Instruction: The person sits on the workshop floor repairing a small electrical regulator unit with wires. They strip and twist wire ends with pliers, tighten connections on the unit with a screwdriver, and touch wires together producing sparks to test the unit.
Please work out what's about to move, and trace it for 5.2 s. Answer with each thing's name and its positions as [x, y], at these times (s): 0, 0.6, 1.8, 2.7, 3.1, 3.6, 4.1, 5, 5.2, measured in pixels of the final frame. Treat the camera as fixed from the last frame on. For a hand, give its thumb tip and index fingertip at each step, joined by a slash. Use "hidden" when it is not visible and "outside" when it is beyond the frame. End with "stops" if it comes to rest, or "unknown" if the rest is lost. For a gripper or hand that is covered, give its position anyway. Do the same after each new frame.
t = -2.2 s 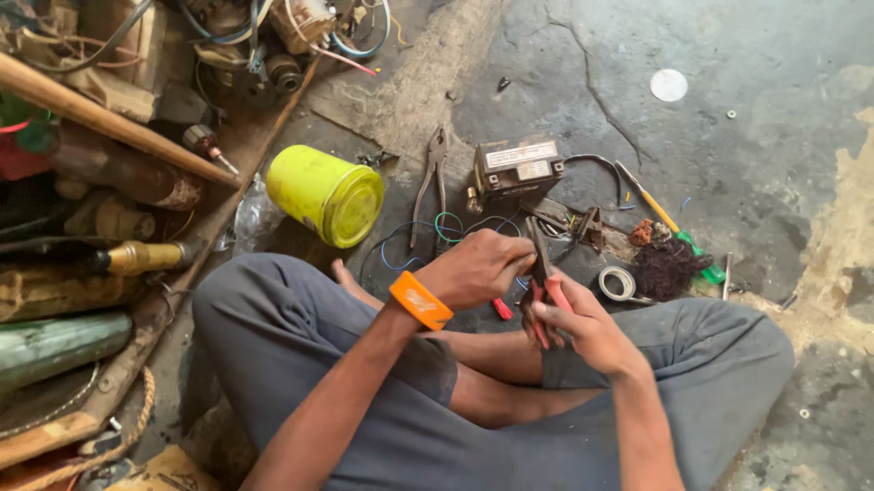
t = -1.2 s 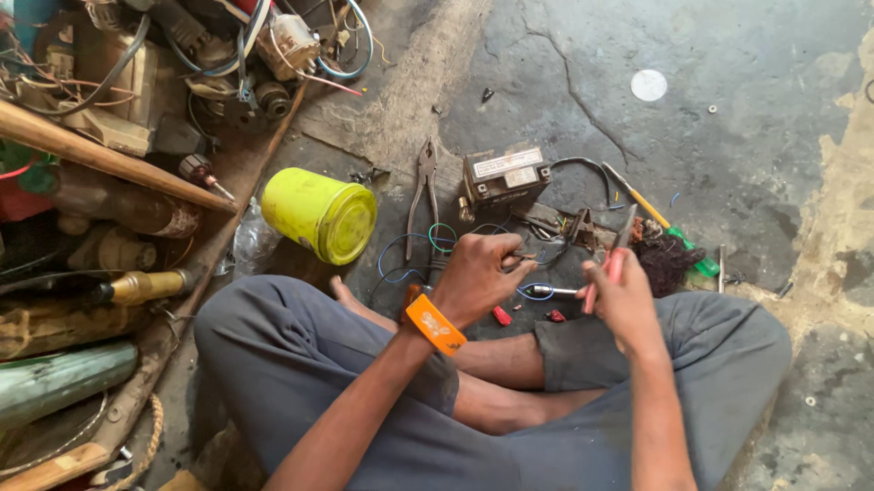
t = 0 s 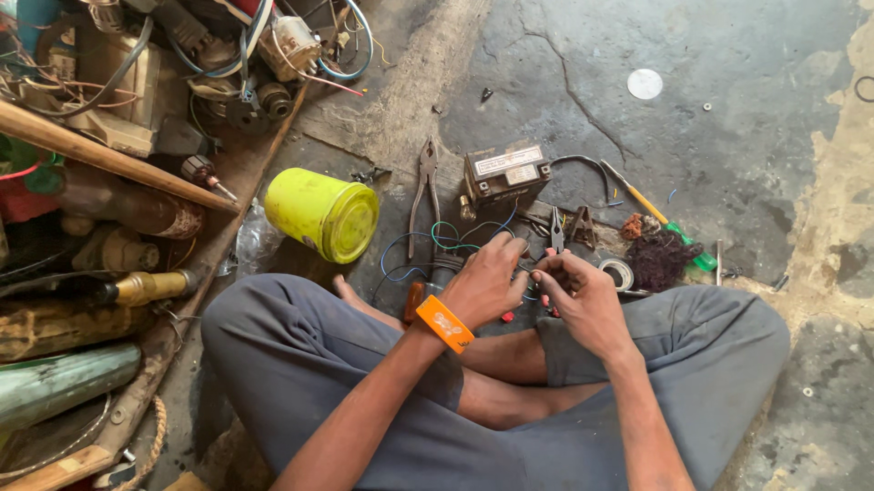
red-handled cutting pliers: [557, 248] [557, 248] [527, 265] [544, 251] [527, 254] [529, 250] [541, 258] [599, 244] [568, 245]
thin blue wire: [464, 241] [503, 250] [416, 243] [451, 239] [446, 239] [446, 234] [448, 236] [450, 235] [459, 235]
left hand: [525, 272]/[520, 254] [511, 273]/[498, 215] [500, 218]/[499, 216] [522, 242]/[518, 256] [517, 215]/[517, 208] [504, 200]/[507, 185] [530, 259]/[517, 244] [532, 241]/[507, 235] [540, 254]/[517, 248]
right hand: [535, 275]/[536, 274] [565, 263]/[558, 263] [533, 293]/[511, 268] [532, 269]/[526, 253] [516, 263]/[510, 259] [513, 263]/[511, 252] [532, 279]/[522, 259] [583, 253]/[607, 225] [572, 261]/[585, 233]

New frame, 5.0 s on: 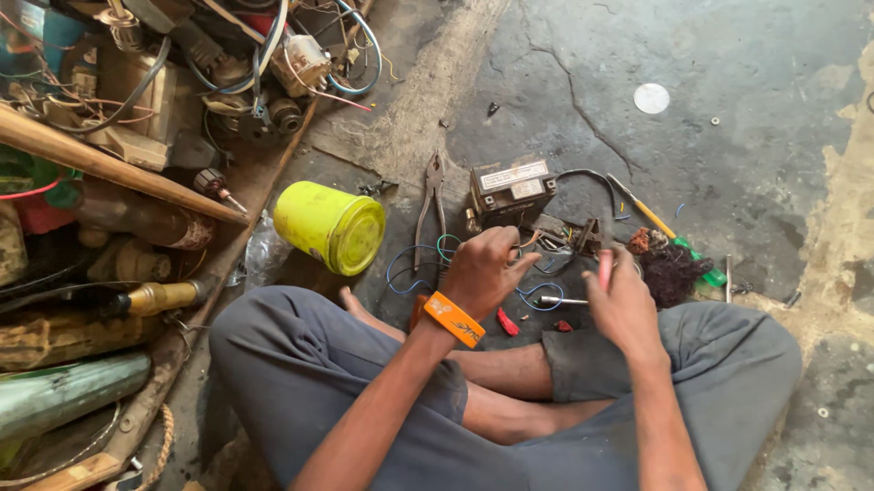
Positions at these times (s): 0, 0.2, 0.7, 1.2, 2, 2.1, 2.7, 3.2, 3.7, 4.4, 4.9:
red-handled cutting pliers: [605, 259] [574, 259] stops
green and yellow screwdriver: [668, 232] [668, 232] [668, 232] [668, 232] [668, 222] [684, 220] [609, 260] [602, 261] [596, 264] [583, 266] [585, 265]
thin blue wire: [453, 252] [463, 252] [469, 252] [467, 255] [428, 255] [430, 255] [498, 254] stops
left hand: [537, 257]/[511, 251] [544, 270]/[522, 264] [534, 295]/[527, 284] [534, 284]/[522, 273] [499, 239]/[504, 235] [501, 239]/[503, 235] [482, 212]/[480, 191] [488, 216]/[482, 186] [491, 221]/[487, 188] stops
right hand: [588, 268]/[613, 241] [577, 277]/[590, 248] [545, 287]/[546, 273] [569, 276]/[570, 270] [664, 242]/[684, 231] [672, 233]/[690, 226] [616, 281]/[619, 266] [612, 282]/[611, 266] [612, 277]/[597, 276] [570, 275]/[571, 265] [571, 266]/[575, 264]

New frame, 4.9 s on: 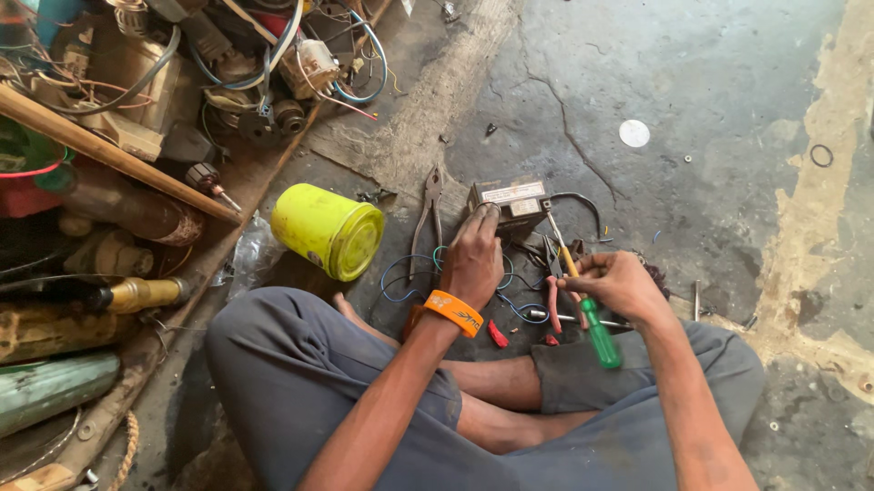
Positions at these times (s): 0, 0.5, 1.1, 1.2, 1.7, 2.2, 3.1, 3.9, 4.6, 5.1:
red-handled cutting pliers: [554, 278] [554, 278] [554, 278] [554, 278] [554, 278] [554, 278] [554, 278] [554, 278] [580, 284] [533, 297]
green and yellow screwdriver: [578, 282] [572, 283] [627, 214] [615, 210] [624, 232] stops
thin blue wire: [503, 269] [503, 269] [510, 303] [511, 293] [520, 302] [475, 264] [456, 265] [439, 270] [429, 265] [434, 273]
left hand: [495, 239]/[494, 208] [498, 240]/[495, 209] [507, 247]/[515, 238] [515, 256]/[517, 250] [525, 270]/[520, 265] [531, 298]/[524, 302] [533, 266]/[531, 270] [531, 272]/[529, 276] [503, 237]/[505, 238] [514, 249]/[509, 245]
right hand: [569, 282]/[570, 280] [565, 277]/[562, 273] [631, 217]/[626, 199] [613, 214]/[620, 195] [544, 275]/[541, 272] [579, 249]/[570, 254] [572, 264]/[565, 266] [572, 271]/[572, 264] [565, 302]/[555, 296] [534, 322]/[518, 306]

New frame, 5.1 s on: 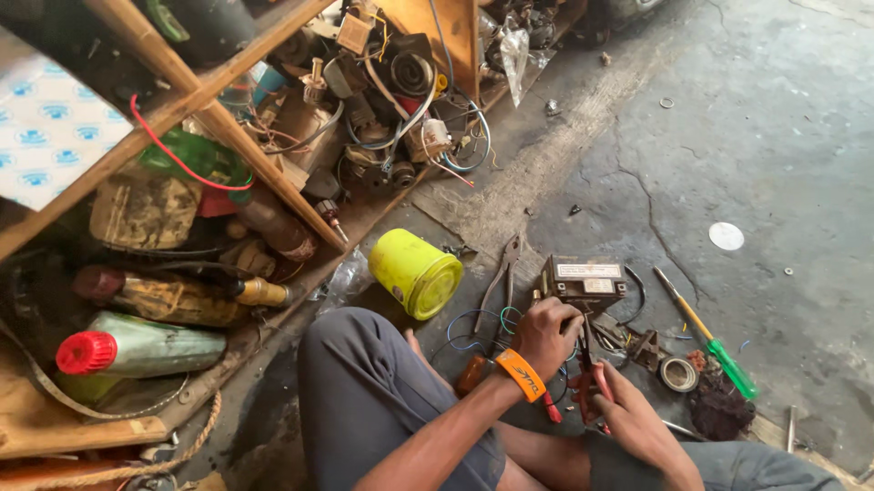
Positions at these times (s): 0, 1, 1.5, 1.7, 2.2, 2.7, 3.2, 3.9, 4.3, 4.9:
red-handled cutting pliers: [594, 372] [609, 357] [614, 366] [613, 356] [614, 355] [609, 358] [600, 355] [589, 352] [597, 352] [620, 353]
thin blue wire: [501, 325] [511, 318] [512, 317] [514, 318] [516, 319] [515, 320] hidden hidden hidden [520, 321]
left hand: [581, 319]/[577, 315] [594, 332]/[591, 329] [584, 316]/[580, 315] [595, 331]/[591, 329] [598, 340]/[593, 337] [587, 349]/[583, 348] [618, 327]/[609, 329] [575, 294]/[583, 296] [571, 290]/[581, 293] [607, 352]/[591, 335]
right hand: [592, 398]/[577, 379] [599, 378]/[605, 363] [609, 386]/[601, 364] [606, 380]/[609, 343] [604, 375]/[612, 345] [599, 381]/[607, 342] [610, 325]/[621, 308] [572, 348]/[579, 340] [581, 367]/[581, 358] [609, 374]/[601, 354]

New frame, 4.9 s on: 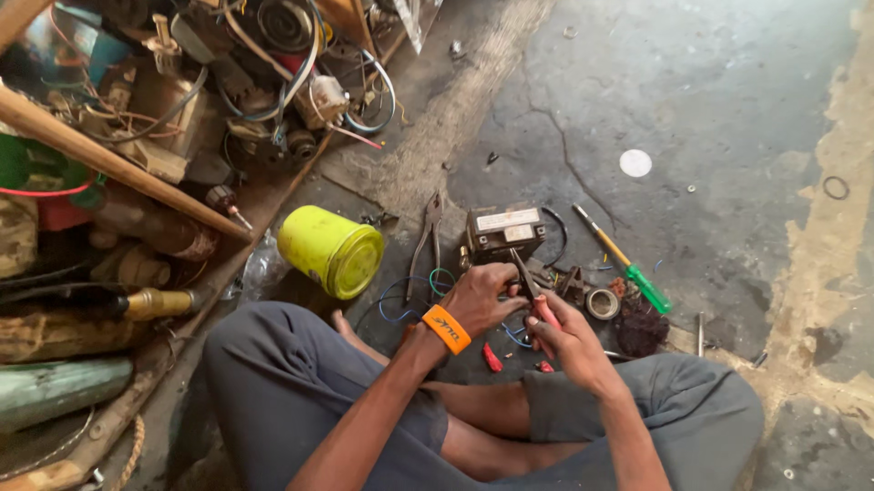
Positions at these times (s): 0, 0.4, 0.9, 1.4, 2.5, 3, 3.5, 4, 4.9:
red-handled cutting pliers: [537, 300] [545, 297] [562, 317] [533, 314] stops
thin blue wire: [437, 286] [438, 283] [433, 283] [456, 284] [441, 282] [453, 286] [451, 286] [428, 283] [442, 287]
left hand: [525, 301]/[508, 288] [532, 298]/[500, 291] [520, 286]/[493, 277] [519, 307]/[517, 299] [509, 299]/[507, 305] [504, 359]/[501, 361] [496, 343]/[494, 341] [486, 301]/[473, 291] [515, 333]/[519, 332]
right hand: [529, 322]/[521, 303] [535, 311]/[531, 308] [554, 322]/[561, 303] [550, 305]/[548, 282] [561, 332]/[553, 337] [562, 305]/[556, 310] [575, 306]/[570, 312] [579, 309]/[571, 313] [558, 326]/[551, 333]

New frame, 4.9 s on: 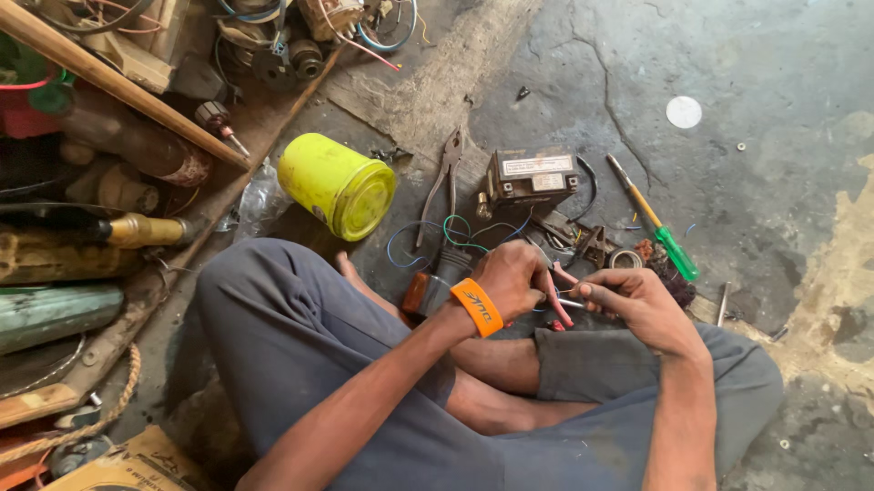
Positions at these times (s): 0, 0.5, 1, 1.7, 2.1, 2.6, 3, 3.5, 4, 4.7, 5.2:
left hand: [539, 293]/[543, 292] [553, 231]/[547, 226] [558, 189]/[556, 184] [562, 186]/[562, 177] [565, 188]/[567, 177] [567, 182]/[569, 169] stops
right hand: [586, 289]/[577, 295] [591, 240]/[587, 245] [588, 193]/[587, 194] [593, 181]/[589, 185] [592, 179]/[590, 183] [583, 184]/[578, 186] [568, 192]/[561, 194] [577, 193]/[574, 196] [581, 179]/[583, 183] [566, 191]/[570, 184] [573, 190]/[570, 191]

